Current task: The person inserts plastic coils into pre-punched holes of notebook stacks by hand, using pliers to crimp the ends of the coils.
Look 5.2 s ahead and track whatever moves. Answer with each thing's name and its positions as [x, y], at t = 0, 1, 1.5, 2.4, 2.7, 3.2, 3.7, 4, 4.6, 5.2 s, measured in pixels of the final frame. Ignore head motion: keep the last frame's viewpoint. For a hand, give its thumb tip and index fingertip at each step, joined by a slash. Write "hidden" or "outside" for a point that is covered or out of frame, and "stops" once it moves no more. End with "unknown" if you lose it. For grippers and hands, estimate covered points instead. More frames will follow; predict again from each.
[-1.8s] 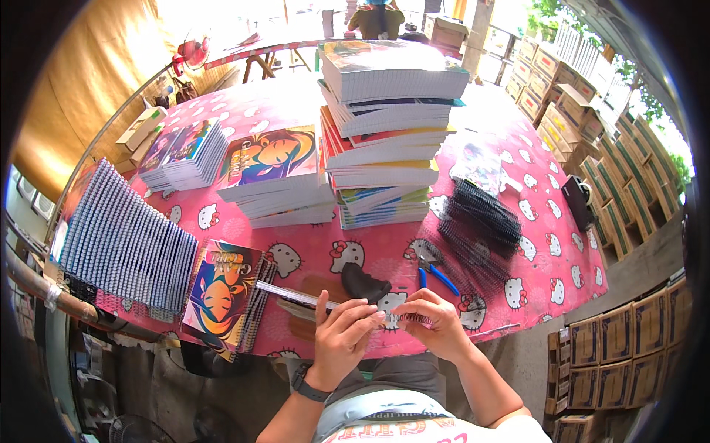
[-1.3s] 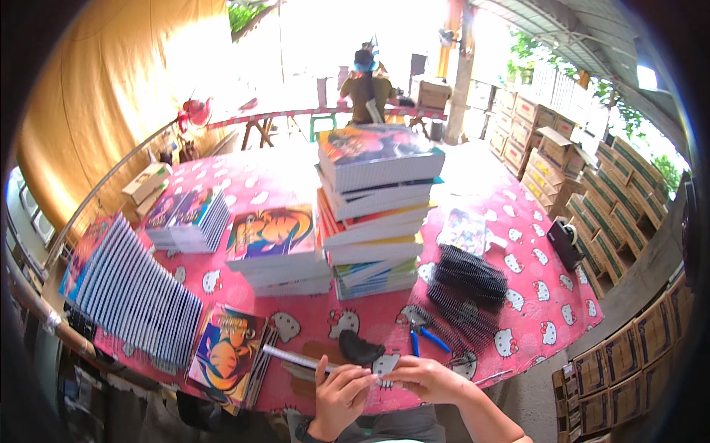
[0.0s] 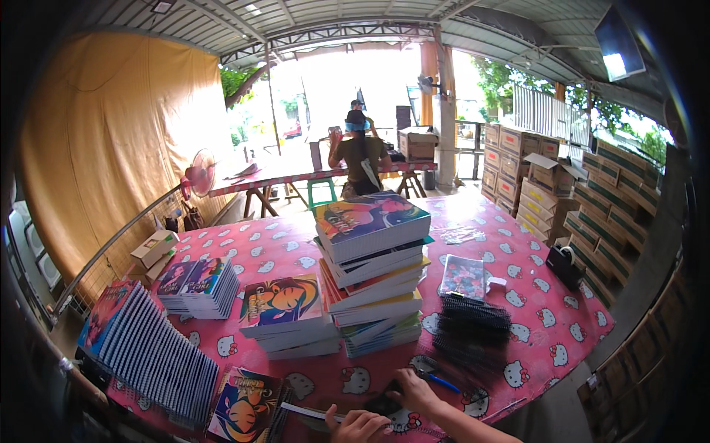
notebook with cartoon girl cover: [324, 419] [321, 418] [317, 419] [340, 424] [340, 424] [340, 423] [340, 422] [340, 417] [349, 421] [351, 424]
black rubbing pad: [387, 399] [416, 410] [408, 412] [391, 406] [376, 415] [375, 406] [376, 402] [367, 409] [344, 393] [329, 403]
black plastic spiral coil: hidden [436, 427] [435, 424] [430, 425] [422, 432] [410, 429] [395, 425] [406, 424] [389, 419] [380, 421]
left hand: [388, 429]/[388, 425] [379, 431]/[384, 423] [380, 434]/[380, 419] [365, 429]/[344, 399] [359, 429]/[336, 399] [356, 428]/[349, 419] [319, 418]/[290, 394] [320, 415]/[293, 393] [313, 412]/[299, 394] [311, 414]/[298, 396]
right hand: [386, 393]/[390, 375] [443, 396]/[408, 406] [432, 404]/[401, 407] [395, 418]/[382, 412] [385, 415]/[371, 417] [378, 418]/[367, 407] [364, 417]/[357, 402] [367, 421]/[357, 406] [342, 401]/[343, 390] [330, 402]/[328, 391]

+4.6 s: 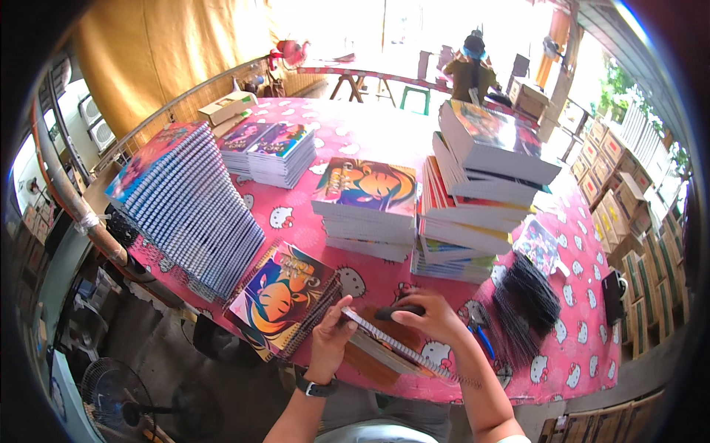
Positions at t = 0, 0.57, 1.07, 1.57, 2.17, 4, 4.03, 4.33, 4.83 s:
notebook with cartoon girl cover: [390, 346] [391, 349] [404, 344] [413, 352] [274, 297] [279, 295] stops
notebook with cartoon girl cover: [367, 185] [367, 185] [367, 185] [367, 185] [367, 185] [404, 344] [404, 341] [379, 343] [381, 348]
black rubbing pad: [399, 312] [379, 319] [404, 325] stops
black plastic spiral coil: [418, 356] [408, 355] [414, 341] [422, 350] [305, 315] stops
left hand: [356, 322]/[349, 296] [353, 324]/[347, 298] [406, 347]/[406, 332] [417, 354]/[417, 343] [226, 309]/[218, 308] [350, 322]/[352, 309] [350, 322]/[352, 309] [335, 313]/[335, 303] [330, 328]/[328, 309]
right hand: [394, 321]/[396, 308] [381, 318]/[379, 303] [406, 358]/[419, 333] [415, 362]/[428, 349] [474, 313]/[480, 301] [444, 371]/[447, 356] [445, 372]/[447, 357] [440, 370]/[437, 353] [431, 367]/[429, 354]

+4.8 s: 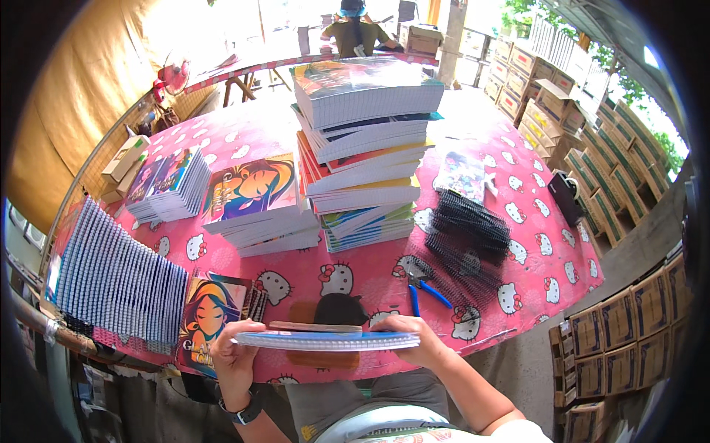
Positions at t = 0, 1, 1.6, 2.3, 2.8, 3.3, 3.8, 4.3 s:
notebook with cartoon girl cover: [326, 339] [316, 330] [306, 327] [303, 329] [297, 333] [298, 336] [299, 332] [301, 330]
black rubbing pad: [339, 310] [339, 310] [339, 310] [339, 310] [339, 310] [367, 291] [378, 295] [405, 330]
black plastic spiral coil: hidden [448, 263] [419, 331] [415, 349] [409, 360] [417, 355] [423, 351] [428, 347]
left hand: [260, 341]/[250, 323] [271, 311]/[243, 291] [379, 342]/[376, 328] [370, 349]/[372, 342] [373, 352]/[375, 342] [381, 349]/[378, 342] [374, 345]/[373, 335] [372, 346]/[374, 335]
right hand: [383, 341]/[373, 329] [447, 263]/[448, 257] [401, 338]/[393, 322] [402, 348]/[385, 341] [392, 330]/[379, 312] [373, 294]/[372, 270] [375, 320]/[372, 286] [434, 312]/[395, 314]

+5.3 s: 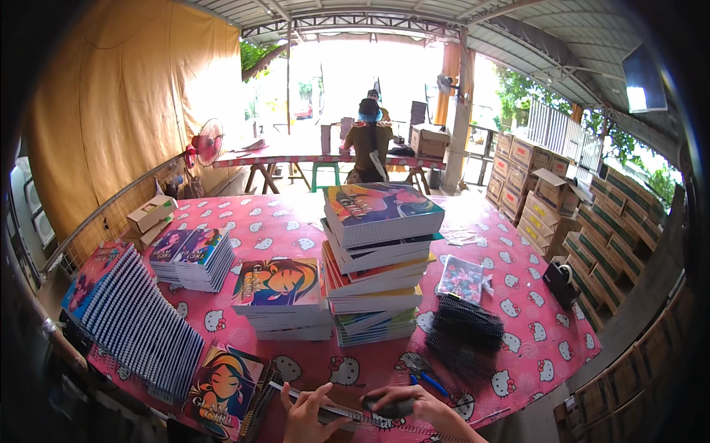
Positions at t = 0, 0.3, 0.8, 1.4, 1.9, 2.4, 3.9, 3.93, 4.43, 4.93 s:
notebook with cartoon girl cover: [331, 411] [330, 412] [325, 411] [335, 409] [338, 406] [337, 406] [343, 415] [344, 415] [357, 414] [365, 405]
black rubbing pad: [392, 405] [374, 414] [363, 408] [351, 387] [343, 383] [328, 382] [342, 377] stops
black plastic spiral coil: [408, 429] [411, 428] [395, 428] [376, 415] [367, 410] [352, 409] [347, 421] [348, 421] [360, 417] [369, 403]
left hand: [349, 419]/[331, 385] [342, 419]/[330, 382] [320, 405]/[270, 372] [316, 401]/[280, 373] [316, 399]/[284, 373] [316, 400]/[284, 373] [329, 416]/[319, 410] [330, 417]/[320, 412] [348, 419]/[338, 410] [356, 408]/[349, 400]
right hand: [394, 414]/[372, 407] [373, 413]/[360, 404] [365, 414]/[353, 402] [362, 396]/[350, 388] [340, 388]/[331, 383] [325, 389]/[317, 382] [351, 428]/[350, 416] [352, 429]/[351, 417] [369, 427]/[366, 412] [370, 409]/[364, 395]

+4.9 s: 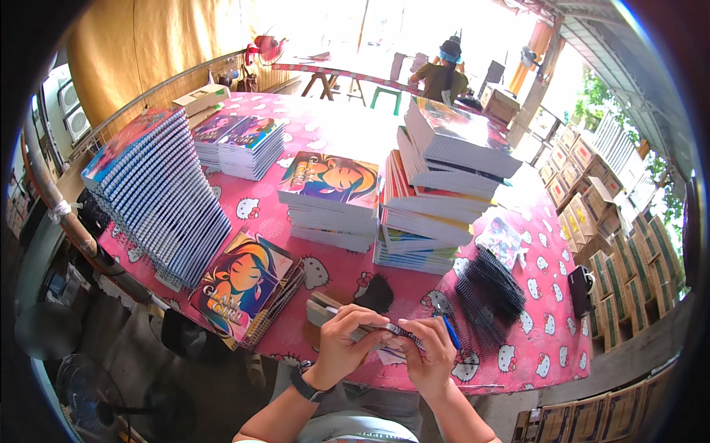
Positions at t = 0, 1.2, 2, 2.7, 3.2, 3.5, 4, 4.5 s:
notebook with cartoon girl cover: [392, 331] [243, 273] [263, 284] stops
notebook with cartoon girl cover: [331, 179] [331, 179] [330, 179] [379, 307] [348, 322] [350, 320] [346, 315] [346, 314]
black plastic spiral coil: [399, 330] [251, 267] [284, 310] stops
black plastic spiral coil: hidden hidden hidden hidden hidden [468, 314] [469, 326] [443, 350]
left hand: [384, 332]/[381, 321] [181, 222]/[191, 223] [288, 180]/[278, 177] [317, 301]/[314, 284] [317, 293]/[310, 275] [320, 288]/[316, 271] [409, 354]/[395, 305] [398, 347]/[402, 336]
right hand: [400, 337]/[403, 319] [454, 322]/[475, 289] [417, 350]/[417, 335] [399, 347]/[403, 337] [418, 337]/[414, 330] [440, 311]/[446, 305] [468, 315]/[467, 304] [422, 350]/[423, 336]

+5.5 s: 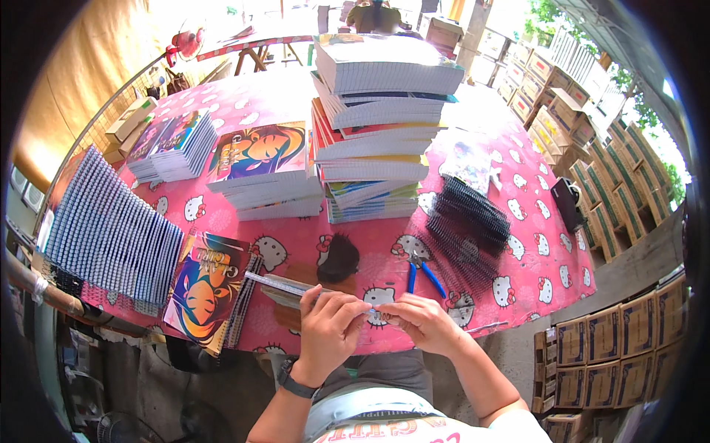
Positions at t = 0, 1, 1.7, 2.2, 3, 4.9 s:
notebook with cartoon girl cover: [302, 293] [304, 295] [302, 292] [294, 291] [301, 295] [329, 302]
black rubbing pad: [338, 259] [337, 263] [401, 293] [393, 291] [388, 311] [344, 285]
black plastic spiral coil: [416, 323] hidden [411, 322] [415, 322] hidden [373, 317]
left hand: [363, 316]/[367, 308] [367, 318]/[371, 305] [368, 312]/[374, 293] [360, 312]/[363, 311] [337, 314]/[341, 300] [292, 285]/[275, 262]
right hand: [391, 326]/[380, 304] [342, 277]/[336, 250] [427, 289]/[391, 282] [415, 291]/[379, 280] [388, 323]/[369, 296] [346, 296]/[335, 280]

